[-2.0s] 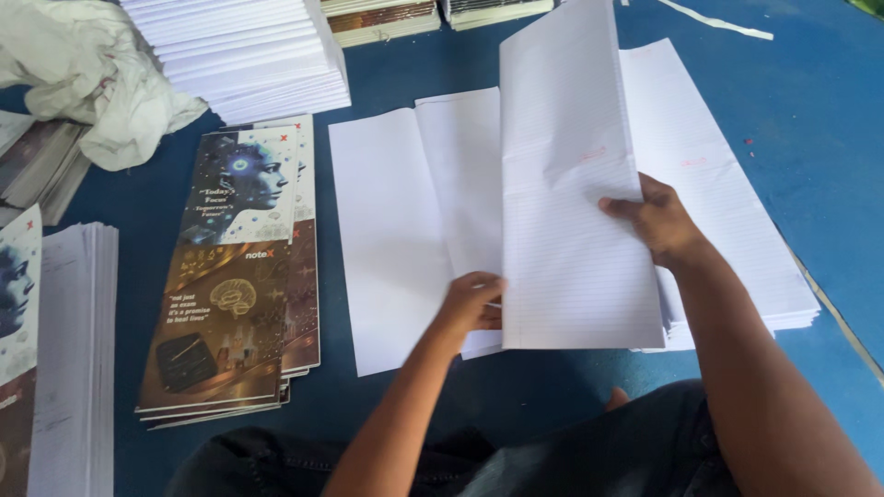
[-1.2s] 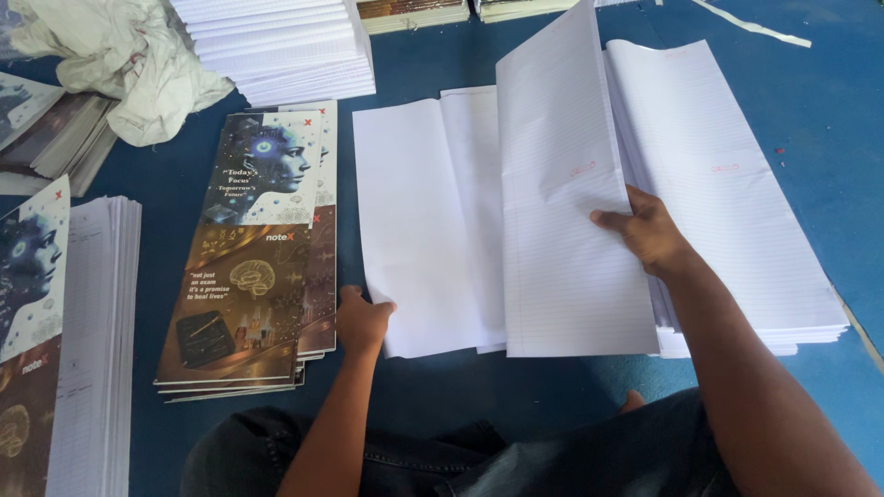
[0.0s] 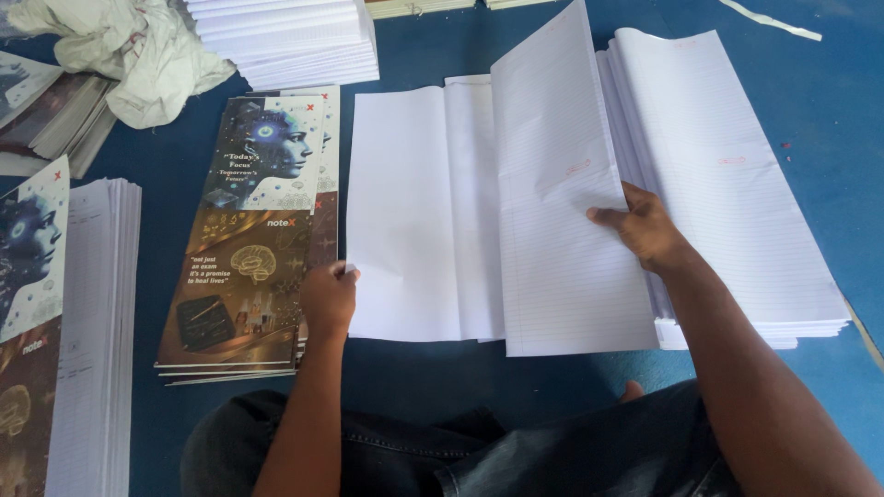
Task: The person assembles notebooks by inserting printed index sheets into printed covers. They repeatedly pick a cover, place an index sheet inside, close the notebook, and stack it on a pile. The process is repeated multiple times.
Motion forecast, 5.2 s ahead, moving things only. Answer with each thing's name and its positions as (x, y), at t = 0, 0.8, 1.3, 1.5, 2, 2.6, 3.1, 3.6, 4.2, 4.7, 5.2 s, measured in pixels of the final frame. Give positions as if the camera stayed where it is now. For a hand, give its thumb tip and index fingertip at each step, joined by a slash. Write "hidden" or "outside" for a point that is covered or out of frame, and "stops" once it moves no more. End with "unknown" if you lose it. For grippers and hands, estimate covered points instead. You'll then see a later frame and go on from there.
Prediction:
folded bundle of ruled pages: (566, 191) (549, 182) (559, 184) (555, 183) (555, 191) (549, 190) (547, 185) stops
printed index sheet: (435, 217) (432, 213) (496, 187) (505, 208) (510, 206) (505, 198) (502, 193) (501, 191) (498, 189) stops
left hand: (356, 268)/(346, 265) (392, 233)/(401, 230) (525, 235)/(529, 235) (483, 226)/(484, 228) (447, 232)/(446, 231) (448, 209)/(451, 195) (444, 204)/(446, 187) (441, 202)/(438, 187) (440, 201)/(437, 185) (440, 199)/(438, 183) (450, 198)/(463, 203)
right hand: (590, 212)/(594, 196) (572, 196)/(574, 178) (558, 206)/(557, 184) (552, 213)/(548, 195) (548, 212)/(548, 198) (548, 209)/(543, 195) (548, 207)/(542, 192) (546, 203)/(543, 191) (546, 206)/(544, 190) (549, 206)/(543, 192) (547, 199)/(541, 186)

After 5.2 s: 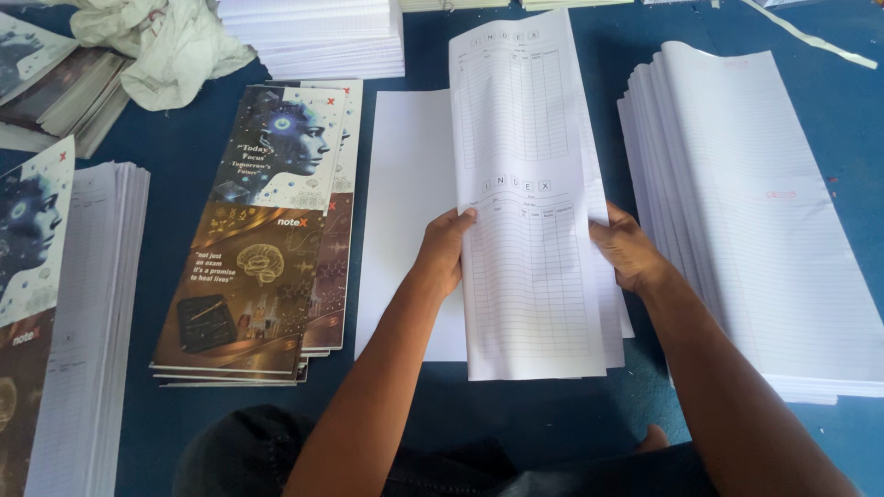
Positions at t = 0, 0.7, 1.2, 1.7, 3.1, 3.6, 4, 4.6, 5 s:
printed index sheet: (525, 197) (536, 223) (534, 235) (534, 233) (539, 227) (541, 229) stops
printed noteX notebook cover: (253, 224) (253, 224) (253, 224) (253, 224) (253, 224) (253, 224) (253, 224) (267, 219) (294, 218)
left hand: (471, 209)/(483, 214) (481, 227)/(489, 226) (479, 237)/(487, 242) (482, 235)/(489, 239) (489, 257)/(492, 256) (476, 262)/(478, 263) (366, 238)/(367, 241) (343, 275)/(290, 248) (368, 284)/(322, 251)
right hand: (575, 218)/(568, 204) (594, 192)/(568, 208) (580, 211)/(580, 234) (582, 212)/(574, 230) (558, 249)/(568, 241) (559, 258)/(571, 247) (561, 263)/(569, 252) stops

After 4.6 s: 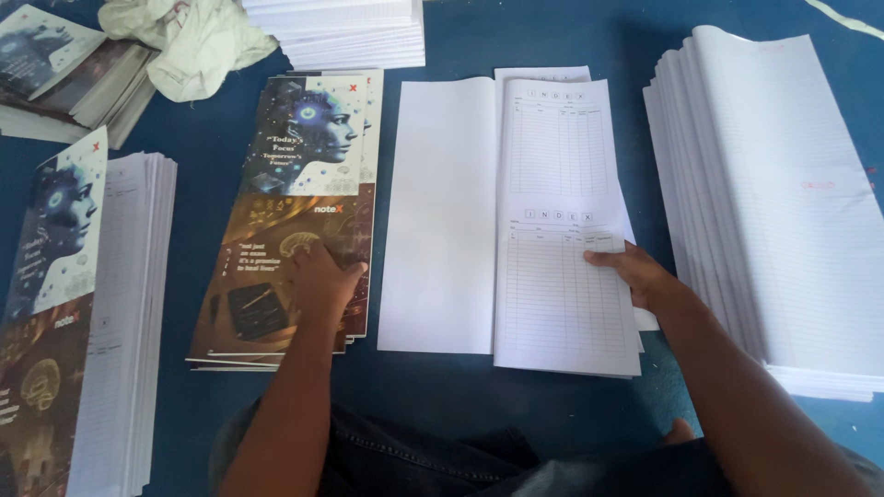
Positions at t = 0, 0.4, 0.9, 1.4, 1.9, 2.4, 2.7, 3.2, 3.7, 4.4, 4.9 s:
printed index sheet: (564, 225) (562, 228) (561, 227) (560, 226) (577, 222) (611, 210) (615, 197) (598, 203) (607, 270) hidden hidden
printed noteX notebook cover: (293, 211) (319, 210) (355, 208) (418, 205) (473, 197) (476, 207) (478, 207) (505, 201) (546, 200) (552, 210) (542, 198)
left hand: (365, 267)/(313, 240) (389, 276)/(344, 243) (415, 269)/(379, 233) (482, 260)/(452, 236) (529, 241)/(499, 217) (531, 255)/(516, 246) (532, 252)/(522, 250) (558, 250)/(548, 244) (596, 253)/(591, 243) (482, 235)/(470, 217) (475, 232)/(468, 207)
right hand: (581, 257)/(590, 246) (581, 259)/(589, 248) (580, 259)/(588, 247) (579, 258)/(589, 246) (593, 248)/(602, 238) (631, 232)/(642, 214) (638, 221)/(651, 207) (604, 226)/(612, 214) (589, 240)/(587, 228) (594, 240)/(587, 226) (581, 236)/(577, 218)

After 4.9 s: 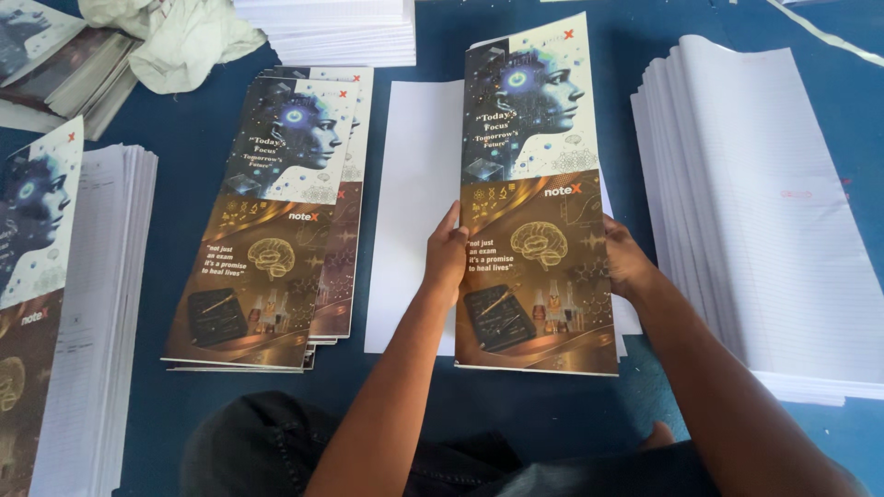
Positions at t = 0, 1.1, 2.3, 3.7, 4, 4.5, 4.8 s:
printed noteX notebook cover: (533, 197) (532, 192) (538, 184) (533, 212) (534, 209) (534, 218) (527, 215)
left hand: (465, 230)/(459, 205) (464, 229)/(460, 204) (467, 224)/(464, 202) (482, 235)/(465, 205) (484, 235)/(465, 205) (487, 238)/(485, 220) (478, 231)/(478, 213)
right hand: (570, 237)/(567, 219) (570, 236)/(569, 217) (572, 224)/(568, 215) (578, 246)/(575, 241) (606, 219)/(588, 227) (571, 243)/(572, 242) (568, 239)/(569, 237)

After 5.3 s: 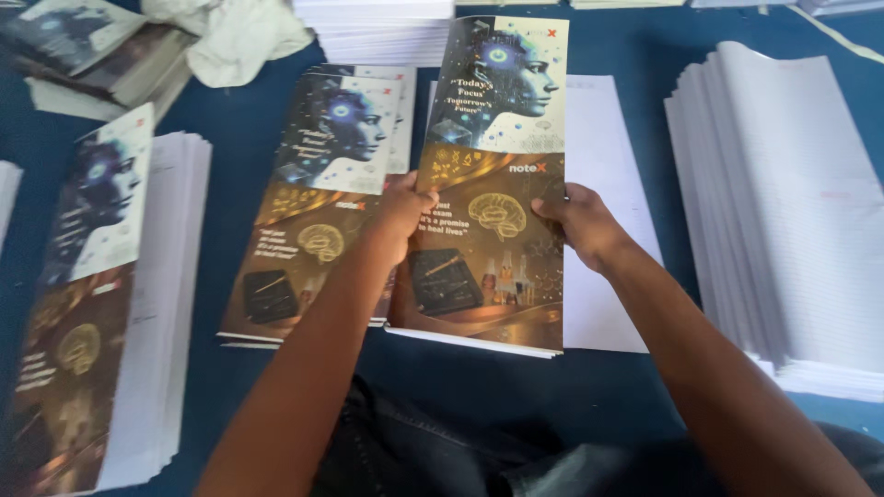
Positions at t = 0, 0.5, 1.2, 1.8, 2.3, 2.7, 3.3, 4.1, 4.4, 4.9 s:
printed noteX notebook cover: (490, 179) (329, 169) (96, 219) (97, 279) (118, 280) (119, 279) (128, 272) (92, 271) stops
left hand: (436, 195)/(439, 178) (271, 191)/(278, 170) (24, 251)/(34, 224) (27, 315)/(34, 296) (54, 316)/(57, 297) (57, 313)/(60, 295) (64, 314)/(63, 293) (46, 281)/(32, 260) (151, 215)/(144, 189) (389, 233)/(389, 213)
right hand: (535, 202)/(535, 203) (389, 201)/(383, 195) (173, 257)/(173, 236) (154, 319)/(156, 303) (168, 325)/(172, 306) (164, 324)/(173, 307) (180, 320)/(210, 274) (194, 262)/(204, 247) (284, 213)/(285, 201) (452, 224)/(455, 212)

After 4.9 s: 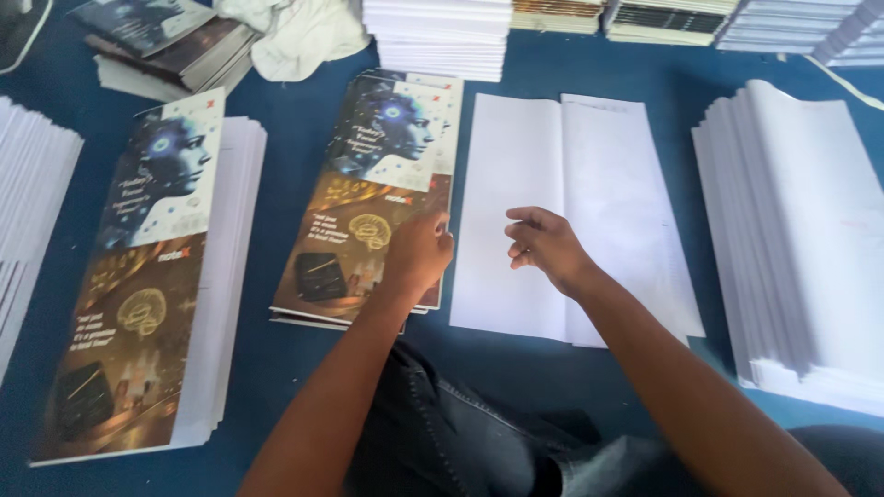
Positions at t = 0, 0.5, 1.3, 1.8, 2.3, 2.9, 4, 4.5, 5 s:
printed index sheet: (566, 214) (566, 214) (572, 219) (567, 219) (571, 216) (577, 216) (585, 212) stops
left hand: (446, 235)/(445, 217) (497, 289)/(460, 258) (502, 295)/(459, 260) (496, 292)/(466, 270) (497, 281)/(465, 259) (505, 270)/(491, 277) (514, 272)/(507, 248) (516, 274)/(510, 255) (526, 279)/(520, 260)
right hand: (512, 229)/(509, 219) (613, 292)/(624, 271) (618, 311)/(648, 283) (619, 309)/(650, 281) (622, 307)/(651, 281) (626, 312)/(656, 286) (765, 262)/(796, 222) (781, 277)/(801, 243) (775, 272)/(798, 239)

